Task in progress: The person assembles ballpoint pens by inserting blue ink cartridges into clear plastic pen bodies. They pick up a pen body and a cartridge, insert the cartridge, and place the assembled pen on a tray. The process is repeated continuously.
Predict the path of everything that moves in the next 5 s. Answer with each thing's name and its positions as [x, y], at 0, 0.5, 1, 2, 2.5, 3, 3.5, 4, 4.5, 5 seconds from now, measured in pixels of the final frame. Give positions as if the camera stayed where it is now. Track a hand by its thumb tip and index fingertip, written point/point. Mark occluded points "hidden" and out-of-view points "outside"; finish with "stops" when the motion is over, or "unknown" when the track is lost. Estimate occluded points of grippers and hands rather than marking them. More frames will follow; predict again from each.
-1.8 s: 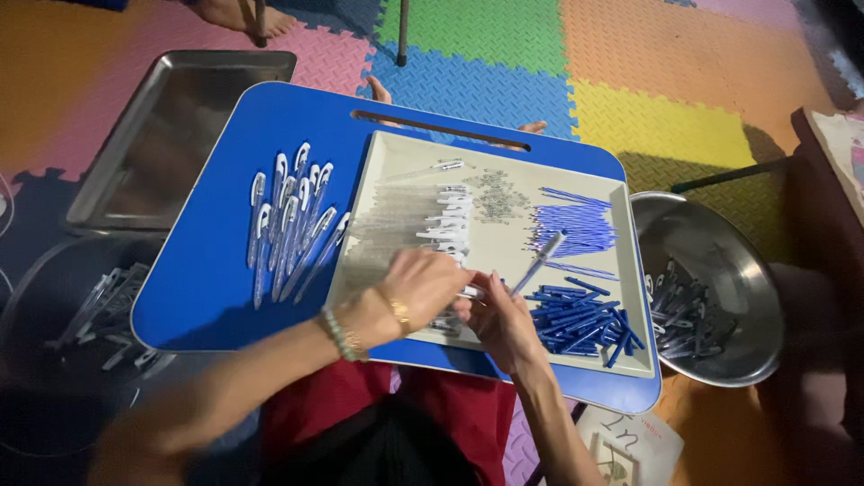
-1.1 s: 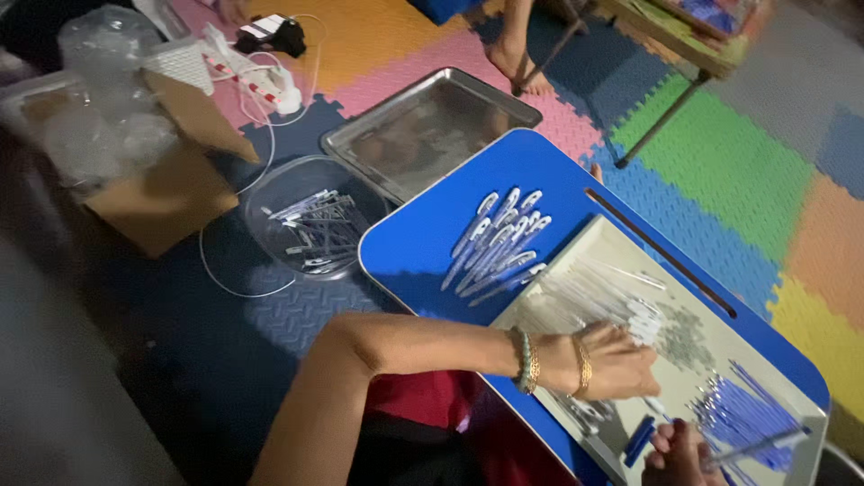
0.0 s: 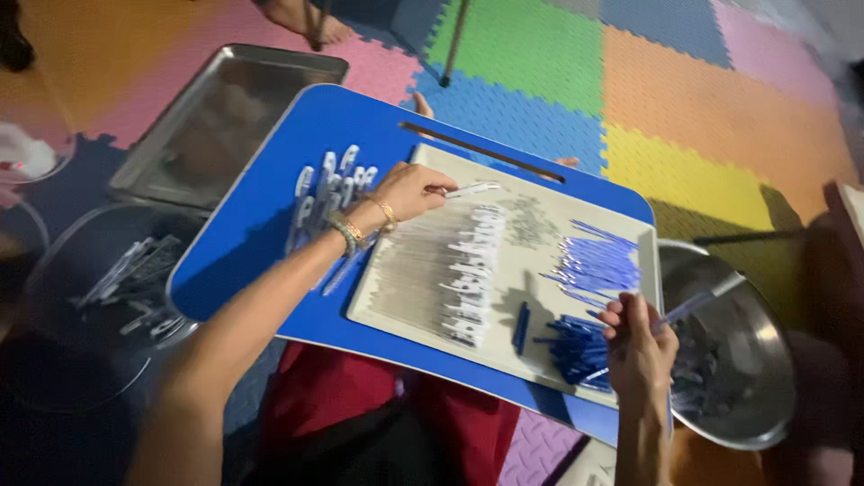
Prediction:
clear pen with white clip and blue button: [695, 302] [686, 281] [678, 279] [648, 271] [631, 272] [713, 317] [583, 300] [554, 305] [552, 315] [560, 325]
clear pen barrel with white clip: [459, 192] [449, 174] [452, 180] [449, 185] stops
thin blue ink cartridge: [597, 316] [590, 300] [587, 300] [601, 297] hidden hidden hidden hidden hidden hidden
clear pen body with white clip: [298, 205] [298, 205] [298, 205] [298, 205] [282, 198] [266, 190] [400, 298] [442, 326] stops
dark blue pen plunger: hidden hidden hidden hidden hidden hidden [426, 216] [474, 259] stops
left hand: [442, 200]/[456, 189] [441, 174]/[455, 172] [461, 189]/[476, 182] [476, 188]/[482, 182] [289, 182]/[281, 177] [272, 193]/[272, 190] [408, 281]/[426, 248] [452, 324]/[470, 296] [454, 328]/[476, 304] [455, 333]/[476, 302]
right hand: [639, 296]/[624, 295] [632, 280]/[616, 277] [625, 275]/[610, 273] [634, 289]/[632, 301] [620, 294]/[616, 305] [654, 325]/[630, 326] [518, 294]/[514, 295] [501, 299]/[501, 298] [494, 306]/[494, 304] [488, 313]/[494, 311]

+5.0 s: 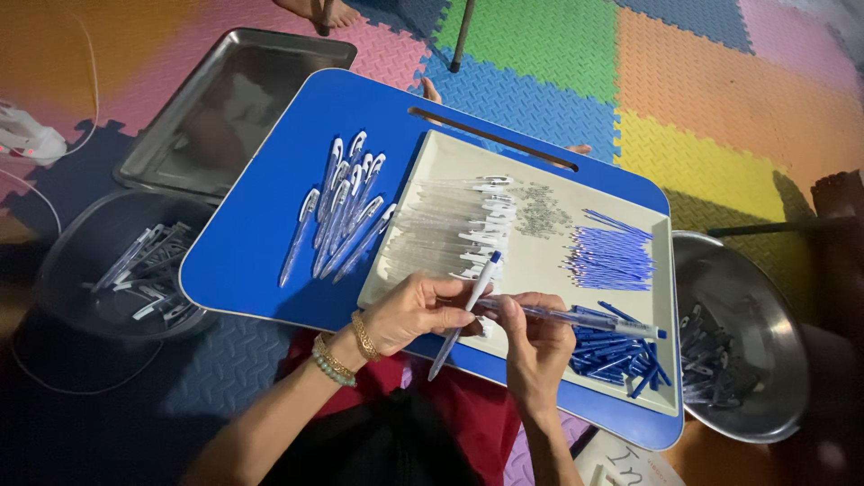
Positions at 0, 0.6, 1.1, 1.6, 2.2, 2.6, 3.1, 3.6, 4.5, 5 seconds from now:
clear pen with white clip and blue button: [578, 319] [632, 318] [573, 247] [700, 269] [647, 300] [693, 261] [693, 262] [591, 217] [596, 209] [573, 213]
clear pen body with white clip: [464, 317] [461, 330] [469, 363] [484, 385] [489, 371] [491, 347] [514, 268] [554, 180] [501, 182] [491, 182]
dark blue pen plunger: [495, 257] [502, 265] [523, 303] [625, 298] hidden hidden hidden hidden hidden hidden
thin blue ink cartridge: hidden hidden hidden [541, 319] [551, 310] [586, 287] hidden hidden hidden hidden
left hand: [473, 321]/[494, 293] [475, 330]/[494, 312] [477, 366]/[507, 316] [484, 386]/[524, 329] [487, 373]/[529, 317] [485, 350]/[529, 304] [504, 276]/[547, 235] [541, 240]/[547, 222] [495, 186]/[495, 185] [482, 177]/[484, 174]
right hand: [506, 303]/[513, 302] [547, 295]/[530, 292] [545, 275]/[521, 295] [660, 283]/[644, 282] [607, 309]/[594, 309] [639, 274]/[628, 279] [660, 270]/[657, 271] [558, 224]/[545, 229] [564, 237]/[558, 220] [548, 240]/[541, 231]

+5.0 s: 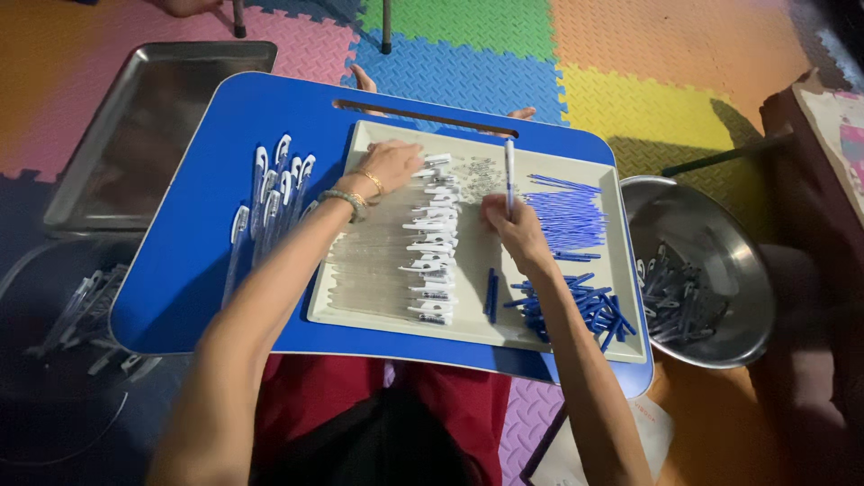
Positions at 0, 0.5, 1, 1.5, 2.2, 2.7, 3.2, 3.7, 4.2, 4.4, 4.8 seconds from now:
clear pen with white clip and blue button: [510, 180] [540, 193] [562, 243] [541, 305] [516, 301] [525, 317] [550, 274] [536, 237] [632, 233] [619, 258] [546, 271]
clear pen body with white clip: [295, 255] [295, 255] [310, 232] [337, 288] [380, 311] [390, 318] [402, 345] [414, 383] [432, 391] [433, 392] [439, 389]
dark blue pen plunger: hidden hidden hidden [395, 205] [440, 236] [439, 241] [468, 265] [481, 299] [559, 284] [572, 294] hidden
left hand: [417, 158]/[420, 155] [384, 154]/[388, 145] [317, 249]/[313, 246] [374, 284]/[391, 253] [426, 310]/[436, 280] [429, 315]/[438, 282] [435, 341]/[457, 295] [441, 376]/[473, 300] [439, 390]/[473, 315] [438, 392]/[472, 318] [444, 385]/[477, 319]
right hand: [491, 211]/[483, 203] [505, 232]/[498, 216] [524, 271]/[509, 263] [495, 288]/[480, 305] [442, 285]/[453, 284] [438, 291]/[448, 293] [498, 277]/[480, 264] [493, 274]/[482, 293] [582, 263]/[574, 269] [588, 286]/[572, 297] [525, 314]/[509, 299]

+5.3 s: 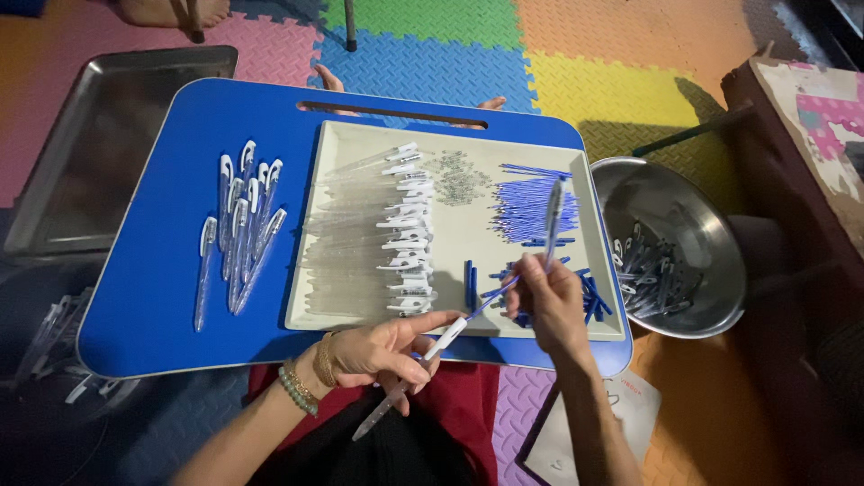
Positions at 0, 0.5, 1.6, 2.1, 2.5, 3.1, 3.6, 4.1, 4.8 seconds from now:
clear pen with white clip and blue button: [552, 227] [611, 198] [476, 246] [477, 164] [489, 183] [480, 211] [476, 225] [469, 206] [574, 183]
clear pen body with white clip: [410, 378] [409, 380] [410, 256] [386, 205] [375, 182] hidden hidden hidden hidden
thin blue ink cartridge: [493, 297] [546, 244] hidden hidden hidden hidden hidden hidden hidden
left hand: [426, 378]/[464, 315] [425, 381]/[464, 318] [413, 265]/[416, 266] [385, 216]/[397, 202] [384, 197]/[393, 185] [434, 181]/[441, 165] [430, 180]/[435, 163] [420, 165]/[429, 151] [336, 149]/[330, 123]
right hand: [525, 260]/[513, 275] [580, 221]/[568, 234] [459, 281]/[450, 277] [467, 198]/[464, 190] [486, 227]/[483, 217] [486, 243]/[504, 254] [493, 243]/[506, 249] [487, 223]/[501, 230] [576, 212]/[578, 212]

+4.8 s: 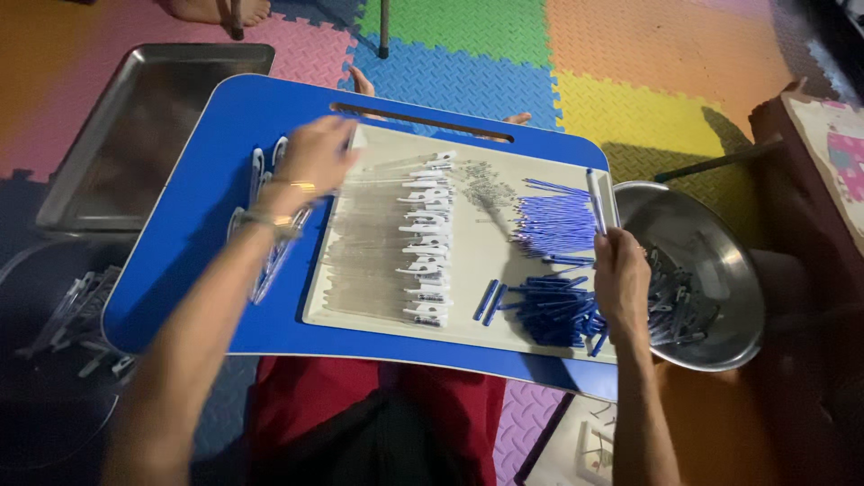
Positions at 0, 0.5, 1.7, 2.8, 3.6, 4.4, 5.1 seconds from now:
clear pen with white clip and blue button: [597, 205] [560, 171] [607, 249] [652, 290] [540, 323] [488, 413] [539, 280]
clear pen body with white clip: [230, 266] [232, 267] [216, 278] [403, 313] [432, 319] [438, 313] [440, 367]
dark blue pen plunger: hidden hidden [215, 209] [432, 243] [468, 257] [465, 257] [488, 318]
left hand: [362, 152]/[358, 127] [279, 187]/[268, 167] [214, 235]/[224, 211] [411, 285]/[423, 277] [442, 292]/[470, 294] [447, 295]/[463, 286] [464, 351]/[486, 318]
right hand: [597, 235]/[599, 235] [572, 198]/[575, 193] [616, 281]/[613, 269] [629, 261]/[593, 275] [472, 309]/[474, 302] [452, 330]/[452, 327] [502, 304]/[487, 307]

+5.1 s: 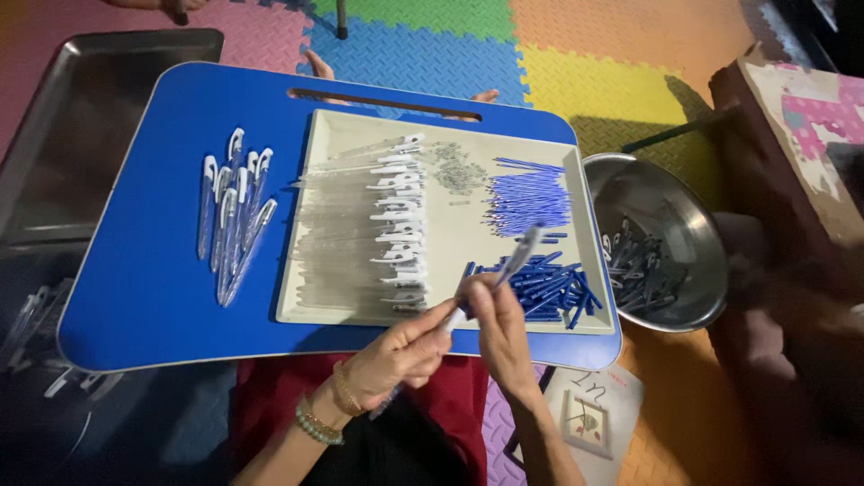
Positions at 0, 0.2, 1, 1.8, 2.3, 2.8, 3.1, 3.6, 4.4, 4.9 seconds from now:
clear pen with white clip and blue button: [513, 263] [557, 245] [568, 232] [528, 255] [586, 264] [577, 258] [587, 201] [590, 192] [660, 312] [612, 310]
clear pen body with white clip: [421, 356] [426, 366] [424, 351] [412, 302] [404, 269] [418, 267] [429, 198] [413, 178] hidden hidden
dark blue pen plunger: [466, 304] [483, 300] hidden hidden hidden hidden hidden hidden hidden hidden
thin blue ink cartridge: hidden hidden hidden hidden [493, 283] [494, 289] [551, 234] hidden hidden hidden
left hand: [444, 338]/[464, 304] [450, 339]/[471, 304] [458, 327]/[473, 303] [475, 292]/[470, 286] [425, 264]/[437, 261] [452, 284]/[446, 277] [452, 214]/[452, 206] [434, 181]/[438, 174] [237, 188]/[223, 174] [225, 198]/[207, 215]
right hand: [478, 289]/[464, 294] [510, 272]/[496, 281] [556, 267]/[548, 261] [492, 271]/[470, 281] [535, 286]/[525, 281] [534, 286]/[526, 280] [572, 234]/[568, 228] [585, 232]/[577, 220] [613, 320]/[573, 323] [551, 323]/[547, 345]

